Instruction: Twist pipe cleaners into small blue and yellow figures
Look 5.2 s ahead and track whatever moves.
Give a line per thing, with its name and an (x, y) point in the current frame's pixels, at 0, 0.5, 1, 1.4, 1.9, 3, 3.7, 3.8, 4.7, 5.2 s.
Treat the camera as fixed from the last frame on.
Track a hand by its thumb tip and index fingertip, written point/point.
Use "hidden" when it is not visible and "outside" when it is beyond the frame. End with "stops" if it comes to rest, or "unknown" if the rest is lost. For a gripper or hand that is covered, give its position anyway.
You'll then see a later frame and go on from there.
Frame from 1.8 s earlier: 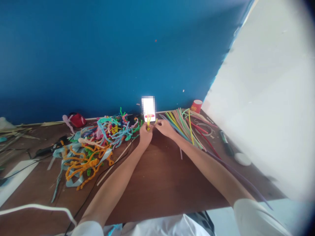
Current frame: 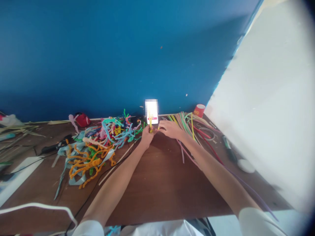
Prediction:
right hand: (158, 129)/(160, 131) (157, 129)/(160, 131) (158, 128)/(155, 129) (157, 127)/(158, 131) (157, 127)/(158, 128) (159, 128)/(157, 131) (158, 129)/(156, 127) (158, 128)/(155, 126) (157, 129)/(158, 129) (156, 126)/(160, 131)

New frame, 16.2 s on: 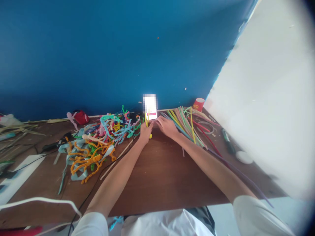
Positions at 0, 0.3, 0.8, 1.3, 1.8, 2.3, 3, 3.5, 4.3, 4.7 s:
yellow pipe cleaner figure: (148, 125) (147, 125) (148, 125) (153, 124) (148, 124) (153, 123) (151, 123) (154, 121) (156, 127) (158, 125)
left hand: (155, 121)/(153, 123) (154, 121)/(153, 124) (155, 123)/(153, 127) (155, 124)/(156, 126) (153, 122)/(153, 125) (156, 124)/(156, 127) (157, 122)/(153, 119) (155, 121)/(155, 123) (156, 126)/(158, 127) (158, 125)/(157, 127)
right hand: (157, 122)/(156, 122) (157, 121)/(156, 121) (157, 123)/(156, 124) (159, 124)/(159, 126) (157, 121)/(154, 122) (158, 126)/(159, 126) (161, 121)/(163, 122) (162, 116)/(163, 119) (159, 123)/(155, 118) (158, 124)/(157, 125)

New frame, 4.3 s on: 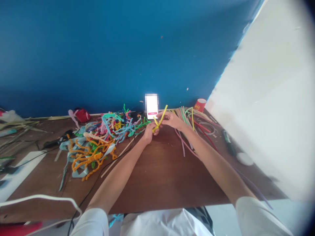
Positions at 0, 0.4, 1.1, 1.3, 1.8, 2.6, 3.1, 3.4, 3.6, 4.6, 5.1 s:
yellow pipe cleaner figure: (157, 127) (159, 124) (158, 122) (158, 122) (160, 123) (159, 123) (157, 123) (157, 120) (158, 121) (159, 125) (160, 124)
left hand: (157, 125)/(159, 127) (159, 124)/(159, 127) (158, 123)/(154, 122) (159, 123)/(155, 122) (160, 123)/(160, 125) (159, 124)/(160, 124) (157, 124)/(159, 124) (156, 122)/(157, 124) (157, 123)/(156, 126) (161, 126)/(160, 128) (161, 125)/(162, 127)
right hand: (160, 122)/(157, 118) (160, 123)/(159, 124) (160, 121)/(158, 124) (160, 121)/(158, 123) (160, 121)/(160, 123) (159, 120)/(160, 123) (157, 120)/(160, 123) (159, 119)/(160, 119) (160, 121)/(160, 121) (162, 123)/(166, 125) (164, 124)/(164, 127)

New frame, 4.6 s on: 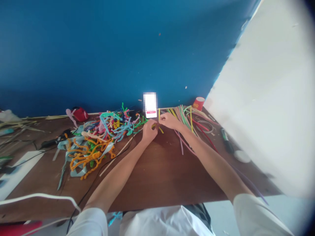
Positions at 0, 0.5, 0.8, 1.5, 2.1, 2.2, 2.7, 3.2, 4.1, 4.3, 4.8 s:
right hand: (161, 122)/(164, 123) (163, 123)/(163, 125) (162, 122)/(160, 125) (158, 121)/(158, 124) (159, 121)/(159, 122) (159, 121)/(158, 122) (160, 120)/(161, 123) (161, 121)/(164, 123) (158, 120)/(156, 122) (159, 121)/(153, 121) (157, 121)/(158, 123)

